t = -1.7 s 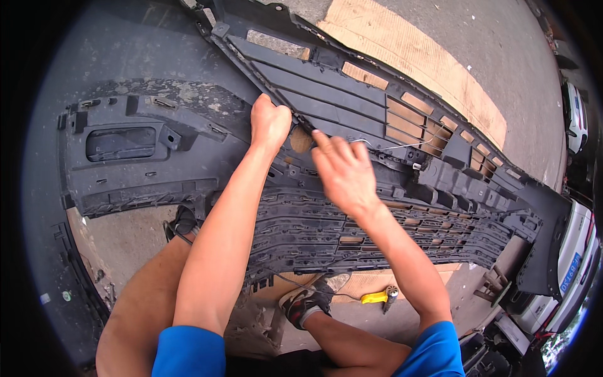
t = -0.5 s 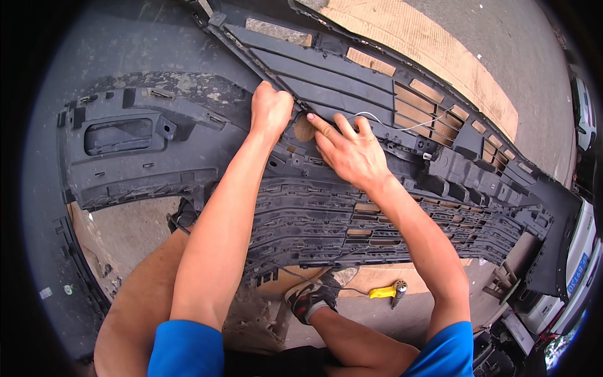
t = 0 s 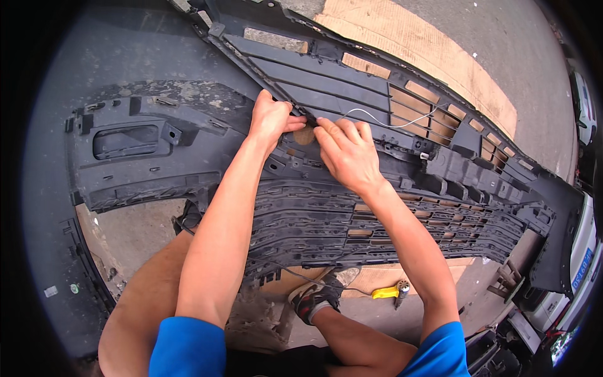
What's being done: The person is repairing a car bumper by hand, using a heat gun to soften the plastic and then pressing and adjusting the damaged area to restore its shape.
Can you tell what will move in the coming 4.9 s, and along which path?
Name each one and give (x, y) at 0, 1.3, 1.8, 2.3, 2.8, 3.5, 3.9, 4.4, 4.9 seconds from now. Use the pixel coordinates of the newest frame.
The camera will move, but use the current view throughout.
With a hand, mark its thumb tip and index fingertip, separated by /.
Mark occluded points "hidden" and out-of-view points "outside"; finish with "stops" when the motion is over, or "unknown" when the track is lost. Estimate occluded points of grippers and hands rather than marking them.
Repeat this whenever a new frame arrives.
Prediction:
left hand: (289, 105)/(288, 94) (289, 104)/(287, 98) (288, 103)/(294, 111) (289, 104)/(294, 110) (293, 107)/(296, 112) (296, 107)/(297, 116) (296, 106)/(297, 114) (294, 111)/(295, 114) (297, 111)/(292, 112)
right hand: (326, 148)/(322, 131) (318, 119)/(325, 118) (319, 119)/(324, 118) (317, 118)/(325, 118) (316, 117)/(324, 117) (318, 120)/(321, 119) (318, 122)/(321, 120) (321, 121)/(320, 117) (330, 118)/(334, 113)

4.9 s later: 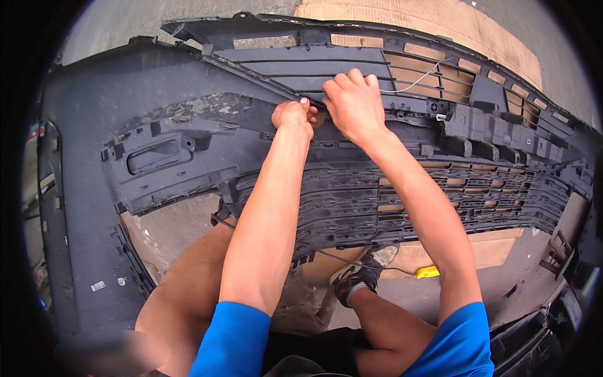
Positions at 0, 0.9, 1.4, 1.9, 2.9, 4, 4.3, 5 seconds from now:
right hand: (331, 99)/(333, 94) (322, 104)/(324, 100) (322, 101)/(326, 100) (376, 63)/(362, 64) (324, 125)/(322, 124) (317, 108)/(314, 111) stops

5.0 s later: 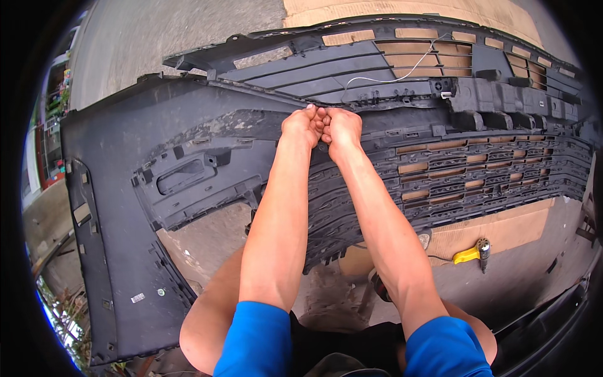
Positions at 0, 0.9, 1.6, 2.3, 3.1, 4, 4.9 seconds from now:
thin bent silver wire: (396, 80) (413, 73) (410, 52) (418, 71) (349, 60) (345, 79) (380, 49)
right hand: (329, 109)/(322, 113) (359, 86)/(366, 83) (341, 48)/(343, 50) (347, 84)/(358, 86) (273, 78)/(280, 78) (278, 123)/(277, 114) (298, 74)/(297, 70)

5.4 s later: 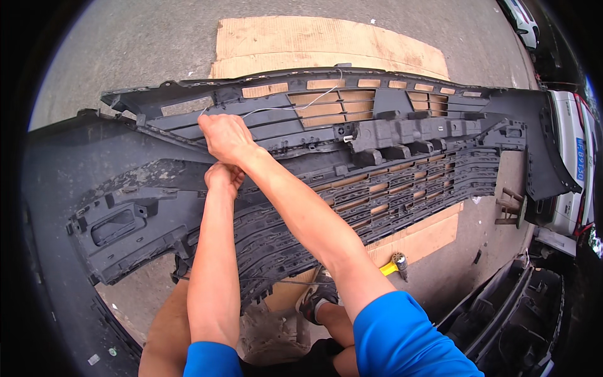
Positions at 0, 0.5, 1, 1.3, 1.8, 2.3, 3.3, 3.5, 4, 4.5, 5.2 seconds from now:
thin bent silver wire: (286, 108) (284, 119) (285, 123) (288, 121) (288, 117) (290, 123) (287, 128) (291, 131) (291, 130) stops
left hand: (231, 157)/(235, 158) (227, 149)/(229, 153) (229, 156)/(238, 156) (234, 153)/(238, 158) (226, 156)/(238, 150) (233, 151)/(235, 157) (219, 158)/(225, 157) (227, 157)/(235, 156) (222, 154)/(232, 156) (219, 151)/(228, 154) (224, 155)/(233, 155)
right hand: (208, 130)/(210, 130) (220, 162)/(224, 160) (229, 164)/(231, 164) (231, 164)/(231, 160) (227, 168)/(231, 169) (240, 166)/(237, 163) (233, 183)/(230, 172) (245, 185)/(242, 177) (241, 181)/(239, 177) (244, 178)/(238, 174) (238, 176)/(236, 174)

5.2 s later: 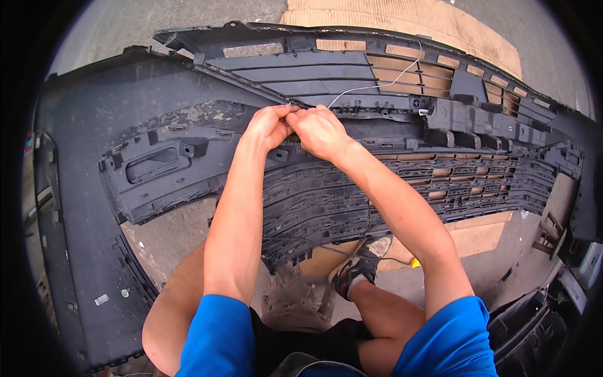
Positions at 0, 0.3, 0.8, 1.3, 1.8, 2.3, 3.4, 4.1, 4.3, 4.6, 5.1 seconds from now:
thin bent silver wire: (361, 89) (361, 89) (365, 86) (373, 86) (375, 90) (381, 93) (376, 91) (365, 87) stops
right hand: (300, 128)/(299, 126) (304, 127)/(298, 123) (295, 122)/(304, 119) (313, 121)/(318, 116) (309, 126)/(320, 124) (311, 131)/(332, 129) (313, 129)/(314, 127) (312, 127)/(300, 125) (314, 126)/(296, 123) (313, 127)/(304, 126) (300, 130)/(301, 123)

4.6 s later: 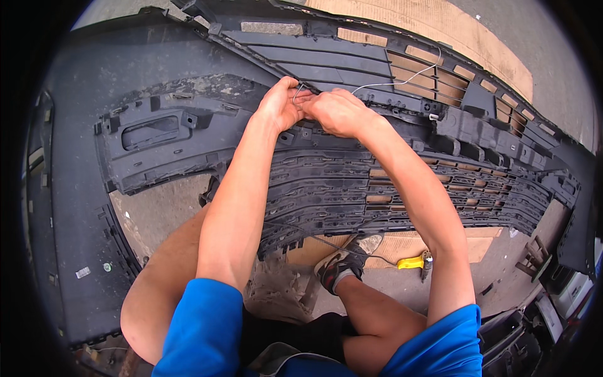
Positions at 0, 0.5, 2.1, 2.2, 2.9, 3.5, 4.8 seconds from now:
thin bent silver wire: (382, 85) (380, 84) (360, 83) (360, 83) (360, 82) (357, 82) (368, 83)
left hand: (294, 81)/(310, 90) (296, 81)/(310, 91) (292, 78)/(298, 85) (292, 78)/(298, 85) (293, 77)/(298, 86) (282, 90)/(298, 95) (285, 77)/(288, 85)
right hand: (322, 114)/(313, 111) (307, 115)/(310, 108) (367, 175)/(368, 174) (367, 175)/(368, 174) (391, 192)/(393, 191) (411, 248)/(406, 247) (300, 113)/(299, 111)

